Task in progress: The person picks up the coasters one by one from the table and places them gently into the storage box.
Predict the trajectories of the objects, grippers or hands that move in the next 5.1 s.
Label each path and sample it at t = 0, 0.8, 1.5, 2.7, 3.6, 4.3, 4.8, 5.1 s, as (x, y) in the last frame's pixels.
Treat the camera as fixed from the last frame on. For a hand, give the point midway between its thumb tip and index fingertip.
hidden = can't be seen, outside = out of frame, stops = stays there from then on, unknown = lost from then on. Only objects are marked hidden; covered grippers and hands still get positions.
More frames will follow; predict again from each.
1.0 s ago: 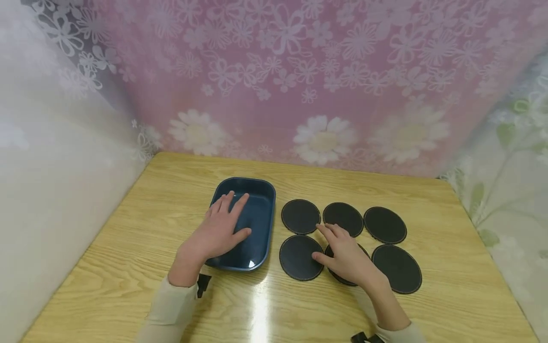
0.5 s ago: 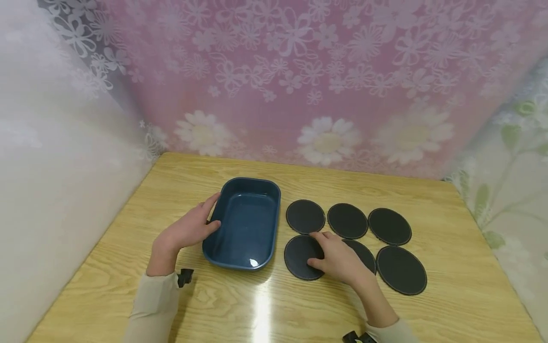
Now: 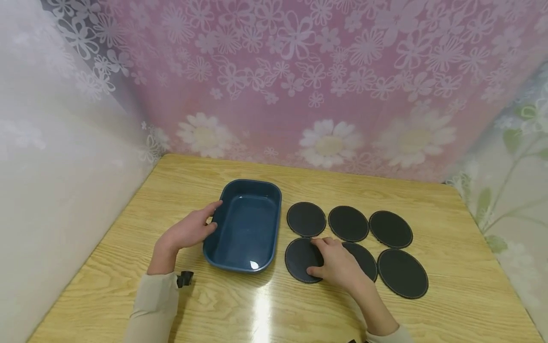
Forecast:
round black coaster: (306, 260) (307, 259) (313, 263) (301, 243) (272, 232) (246, 227) (237, 230) (237, 229)
right hand: (314, 255) (316, 258) (328, 246) (320, 234) (293, 225) (266, 219) (254, 219) (253, 217)

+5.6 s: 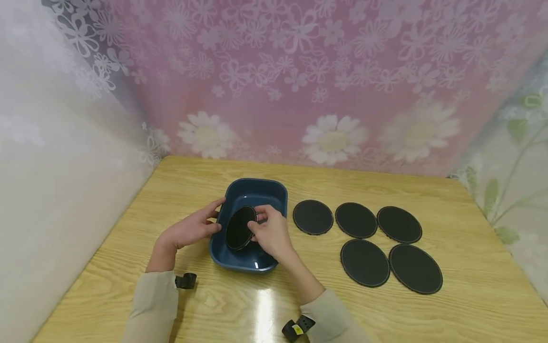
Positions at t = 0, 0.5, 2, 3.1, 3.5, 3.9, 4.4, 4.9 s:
round black coaster: (241, 228) (244, 231) (244, 234) (249, 236) stops
right hand: (257, 215) (262, 222) (268, 231) (273, 216) (296, 203) (319, 205) (316, 211) (321, 206)

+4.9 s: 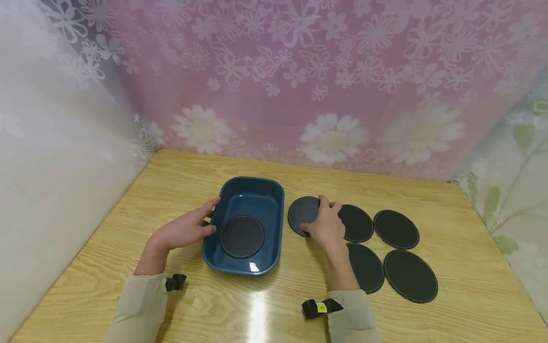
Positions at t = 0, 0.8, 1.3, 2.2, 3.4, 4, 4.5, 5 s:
round black coaster: (307, 216) (306, 220) (311, 222) (306, 207) (241, 227) (236, 231) stops
right hand: (317, 208) (328, 209) (336, 214) (333, 207) (266, 218) (259, 221) (259, 221) (263, 224)

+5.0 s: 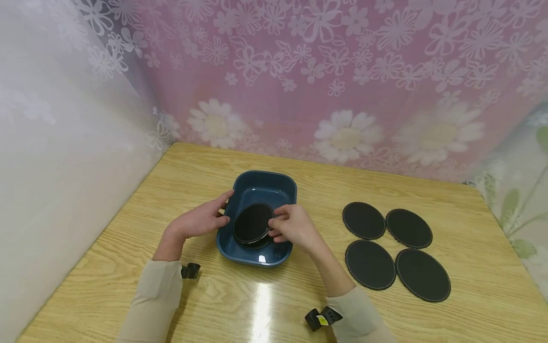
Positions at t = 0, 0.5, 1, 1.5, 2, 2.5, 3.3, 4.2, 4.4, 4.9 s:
round black coaster: (254, 224) (255, 228) (256, 228) (278, 230) stops
dark blue storage box: (258, 218) (258, 218) (258, 218) (258, 219) (265, 221) (272, 222) stops
left hand: (238, 203) (238, 203) (239, 203) (239, 203) (243, 204) (250, 206) stops
right hand: (276, 217) (278, 222) (278, 221) (295, 216) (332, 216) (358, 219) (370, 225) (370, 239) stops

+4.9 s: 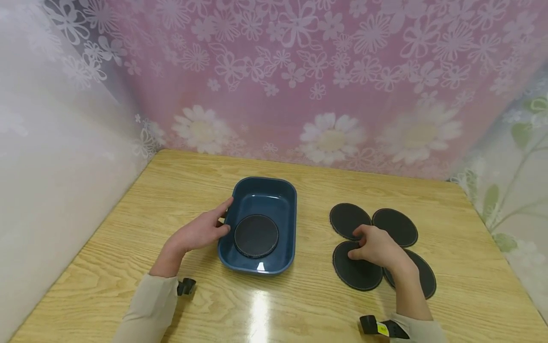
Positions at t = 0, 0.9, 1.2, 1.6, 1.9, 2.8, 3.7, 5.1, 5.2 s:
round black coaster: (357, 266) (357, 266) (357, 266) (357, 265) (357, 265) (356, 263) (347, 246) (319, 229) (317, 228)
right hand: (355, 245) (357, 248) (361, 251) (363, 253) (363, 252) (365, 245) (367, 234) (342, 223) (340, 223)

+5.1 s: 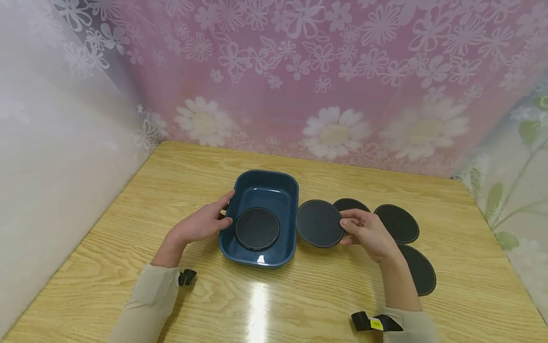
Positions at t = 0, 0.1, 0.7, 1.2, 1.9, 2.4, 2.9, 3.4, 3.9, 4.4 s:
round black coaster: (320, 224) (319, 223) (299, 219) (282, 222) (259, 224) (255, 224) (254, 224) (253, 226) (254, 227) (254, 231)
right hand: (344, 219) (342, 218) (323, 217) (305, 221) (283, 220) (277, 218) (276, 218) (278, 221) (282, 224) (285, 223)

